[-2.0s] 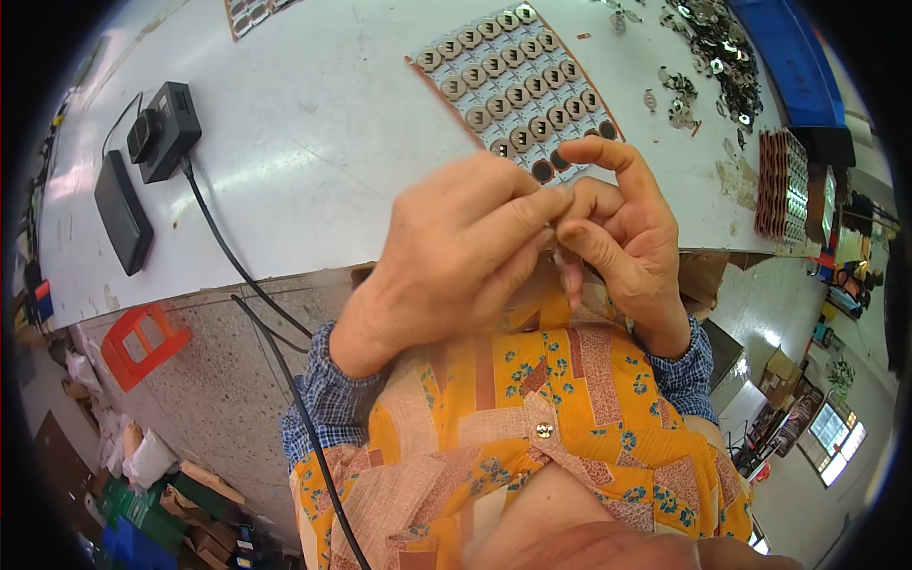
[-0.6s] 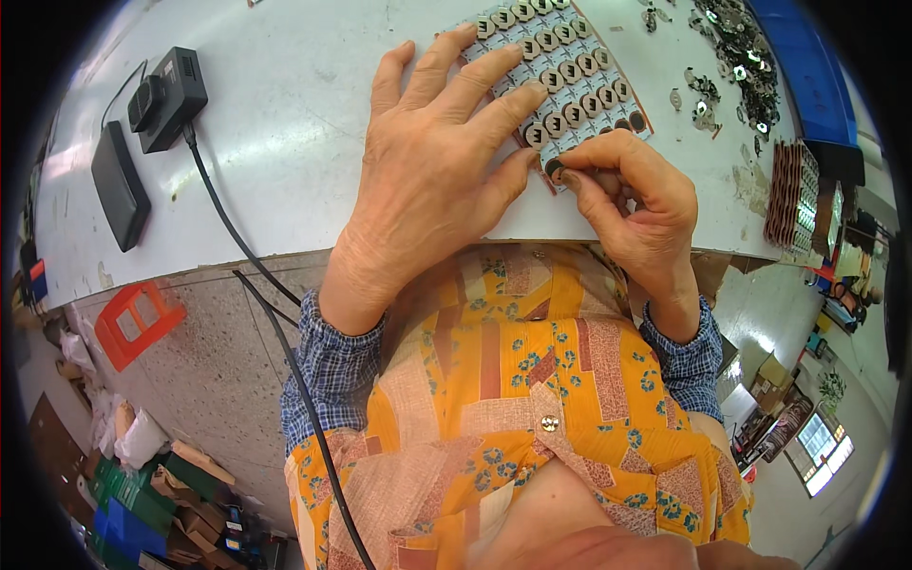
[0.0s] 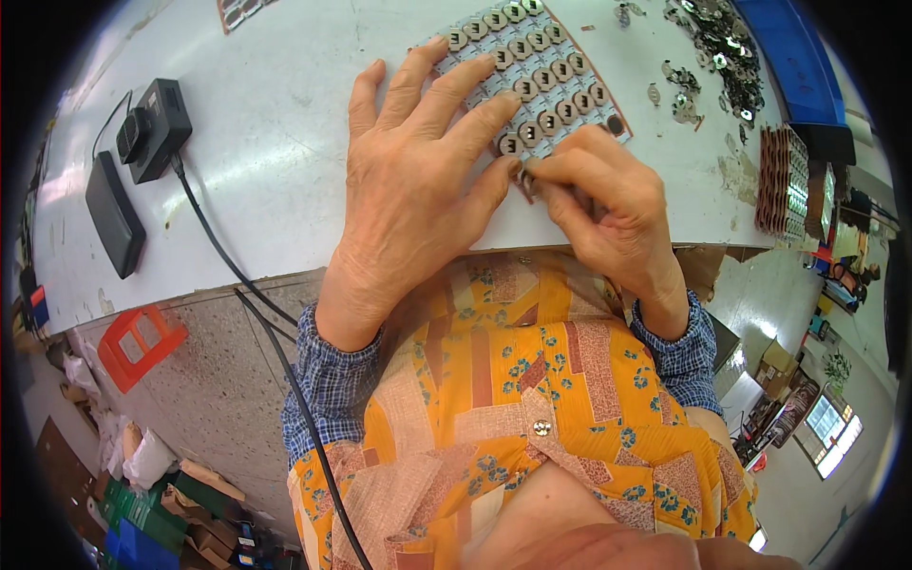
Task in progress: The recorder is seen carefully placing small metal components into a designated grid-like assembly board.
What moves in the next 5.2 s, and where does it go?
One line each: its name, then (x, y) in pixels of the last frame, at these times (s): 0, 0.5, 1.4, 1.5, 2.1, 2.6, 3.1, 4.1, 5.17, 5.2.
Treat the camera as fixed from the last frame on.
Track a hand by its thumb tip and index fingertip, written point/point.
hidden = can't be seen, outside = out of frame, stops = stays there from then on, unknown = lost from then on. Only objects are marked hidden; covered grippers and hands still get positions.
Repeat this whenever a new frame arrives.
small round metal component: hidden hidden hidden hidden (687, 125) (639, 148) (575, 153) (559, 151) stops
left hand: (489, 157)/(511, 101) (482, 160)/(504, 103) (499, 151)/(509, 103) (507, 158)/(514, 107) (480, 156)/(498, 99) (485, 156)/(501, 102) (492, 155)/(508, 100) (466, 153)/(487, 96) stops
right hand: (551, 179)/(538, 170) (673, 105)/(660, 83) (566, 170)/(556, 154) (568, 169)/(555, 151) (688, 125)/(686, 109) (631, 153)/(627, 130) (579, 154)/(573, 133) (641, 133)/(643, 104) (658, 171)/(668, 148) (657, 170)/(667, 148)

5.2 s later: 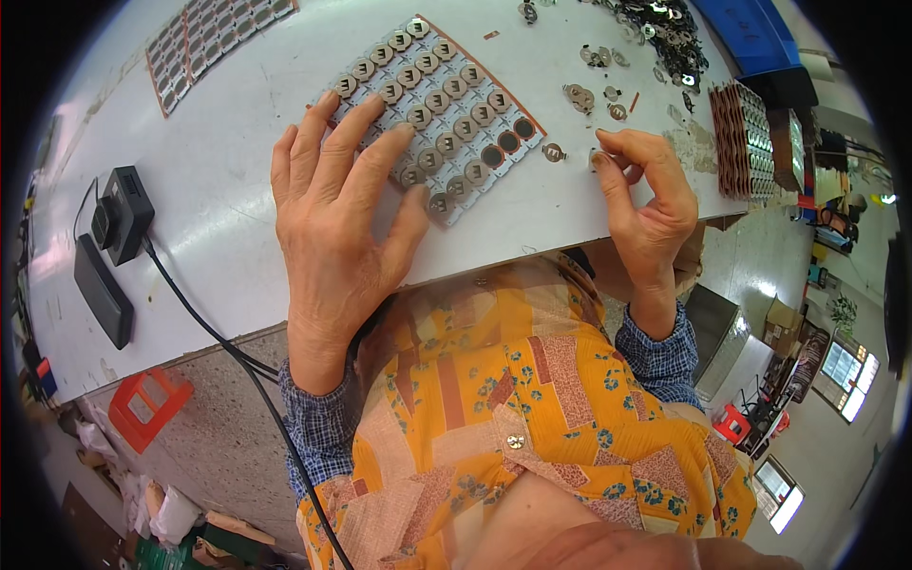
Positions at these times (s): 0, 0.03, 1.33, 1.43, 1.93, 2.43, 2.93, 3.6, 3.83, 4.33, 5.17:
small round metal component: (596, 157) (594, 157) (498, 160) (494, 163) (493, 159) stops
small round metal component: (553, 151) (553, 151) (553, 151) (553, 151) (553, 151) (553, 151) (570, 157) (534, 204) (526, 202) (535, 211) (528, 139)
left hand: (395, 191)/(402, 132) (395, 191)/(402, 132) (447, 199)/(413, 125) (449, 199)/(417, 124) (454, 207)/(447, 126) (442, 206)/(430, 127) (445, 204)/(430, 124) (515, 221)/(510, 215) (513, 230)/(508, 225) (511, 228)/(513, 225) (466, 181)/(475, 132)
right hand: (600, 162)/(603, 137) (599, 161)/(603, 136) (517, 148)/(503, 141) (511, 150)/(497, 143) (518, 162)/(502, 149) (603, 163)/(607, 151) (579, 158)/(576, 147) (552, 183)/(531, 156) (548, 212)/(529, 177) (541, 220)/(537, 184) (539, 146)/(534, 120)

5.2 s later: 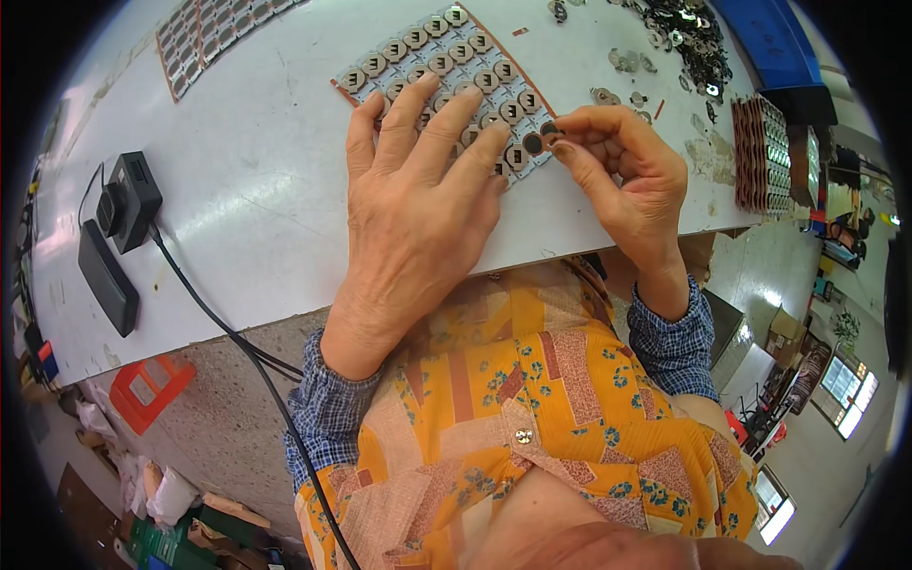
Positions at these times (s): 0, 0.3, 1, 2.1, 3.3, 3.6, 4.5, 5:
small round metal component: (551, 140) (541, 146) (533, 145) (534, 145) (534, 145) (534, 145) (534, 145) hidden
small round metal component: hidden hidden hidden (618, 124) (556, 135) (552, 134) (552, 137) hidden
right hand: (562, 147)/(559, 121) (553, 155)/(543, 134) (557, 150)/(544, 128) (624, 131)/(618, 116) (570, 138)/(562, 121) (570, 136)/(557, 122) (563, 137)/(558, 132) (476, 188)/(527, 44)

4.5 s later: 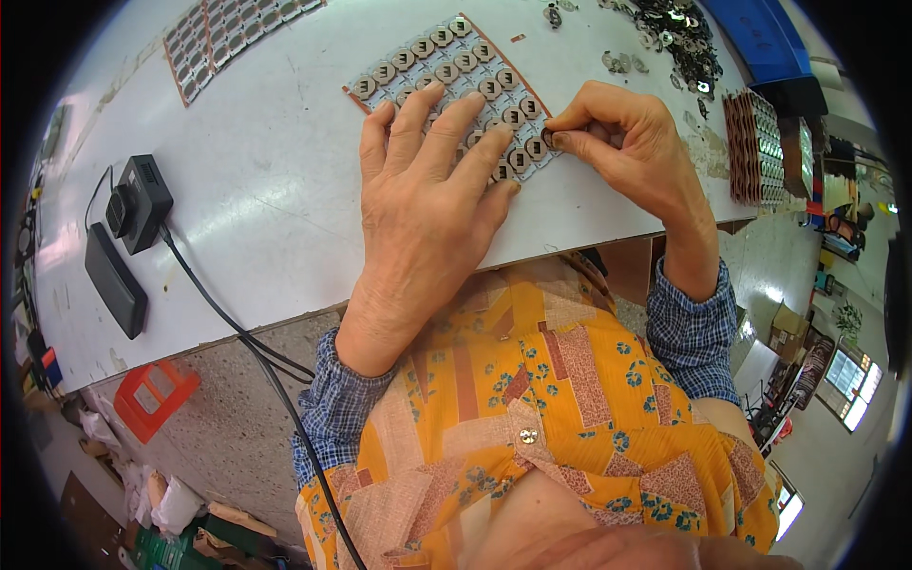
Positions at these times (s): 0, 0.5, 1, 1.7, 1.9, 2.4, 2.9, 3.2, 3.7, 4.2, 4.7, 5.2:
grid assembly board with orange edges: (459, 111) (468, 112) (446, 124) (754, 140) (763, 146) stops
grid assembly board with orange edges: (256, 23) (256, 23) (246, 9) (249, 12) (344, 62) (444, 161) (530, 172) stops
small round metal component: (594, 146) (594, 146) (594, 146) (594, 146) (594, 146) (590, 142) (530, 120) (487, 119) (468, 124) stops
left hand: (495, 182)/(501, 132) (446, 161)/(409, 86) (255, 25)/(203, 60) (192, 35)/(194, 30) (272, 91)/(267, 73) (434, 251)/(409, 181) (529, 271)/(525, 185) (529, 278)/(529, 192) (531, 281)/(538, 203) (529, 283)/(533, 211) (535, 277)/(536, 191) (531, 279)/(534, 193)
right hand: (561, 138)/(556, 133) (479, 188)/(524, 50) (454, 195)/(460, 61) (744, 156)/(793, 139) (729, 143)/(757, 123) (595, 157)/(589, 136) (539, 121)/(526, 95) (504, 121)/(499, 104) (495, 122)/(486, 110) (494, 129)/(469, 108) (631, 105)/(614, 86) (520, 111)/(515, 86)

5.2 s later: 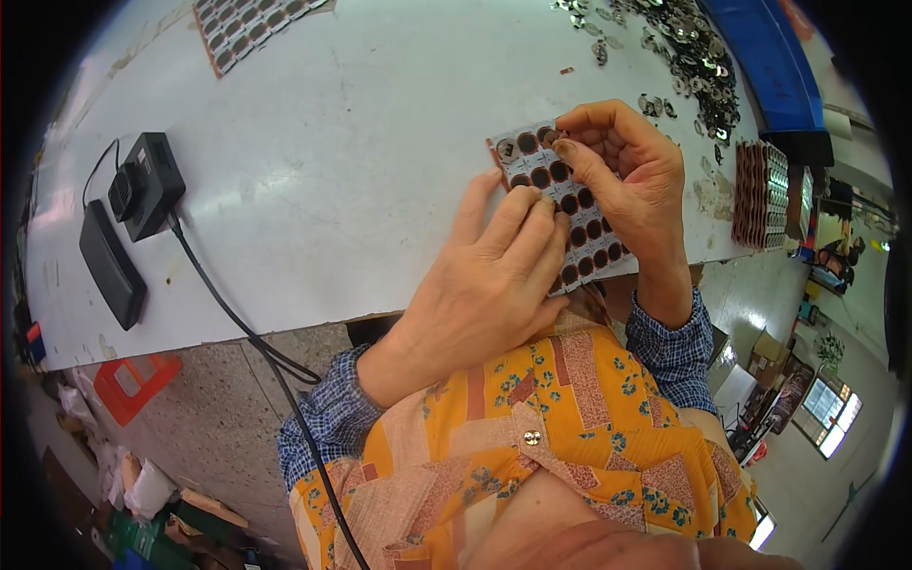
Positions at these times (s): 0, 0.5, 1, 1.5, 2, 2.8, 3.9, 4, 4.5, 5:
small round metal component: (550, 138) (529, 145) (527, 145) (527, 144) (526, 144) (526, 144) (525, 142) stops
right hand: (556, 143)/(555, 117) (544, 147)/(539, 131) (549, 146)/(537, 133) (542, 147)/(537, 133) (539, 152)/(527, 134) (539, 160)/(531, 136) (534, 154)/(534, 144) (534, 153)/(536, 138) (540, 161)/(538, 141) (600, 160)/(606, 140)

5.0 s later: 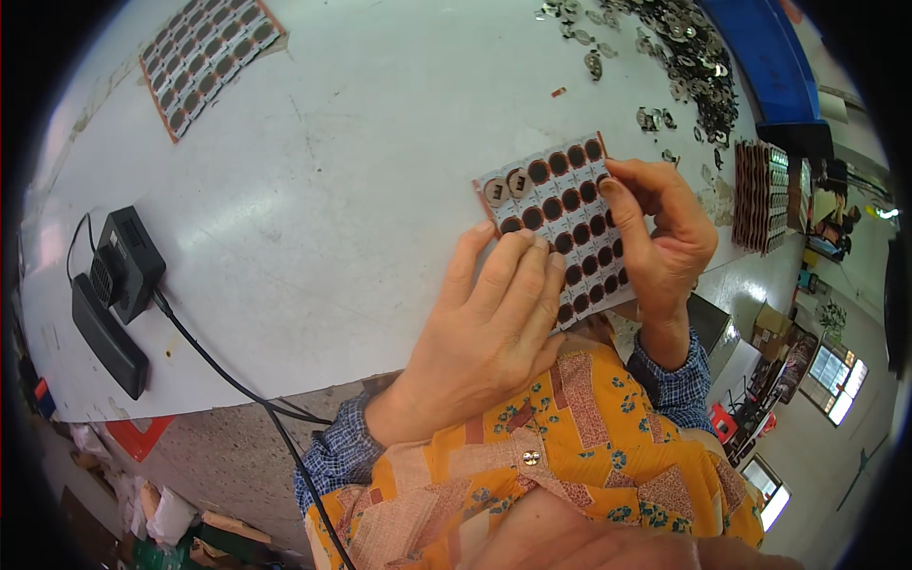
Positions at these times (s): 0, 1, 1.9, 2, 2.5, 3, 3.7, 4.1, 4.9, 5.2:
small round metal component: hidden (650, 189) (542, 158) (531, 163) (544, 165) (543, 174) (551, 195) (543, 193) (533, 195) (539, 186)
left hand: (544, 342)/(553, 266) (543, 327)/(549, 250) (551, 308)/(519, 209) (552, 310)/(520, 212) (553, 336)/(526, 233) (549, 340)/(530, 242) (564, 337)/(523, 258) (564, 335)/(525, 258) (561, 334)/(522, 265) (552, 341)/(523, 257)
right hand: (596, 185)/(603, 165) (656, 193)/(658, 181) (557, 162)/(551, 142) (547, 165)/(539, 151) (558, 165)/(550, 149) (558, 177)/(547, 165) (560, 194)/(563, 176) (555, 201)/(551, 185) (539, 206)/(533, 186) (593, 167)/(598, 111)

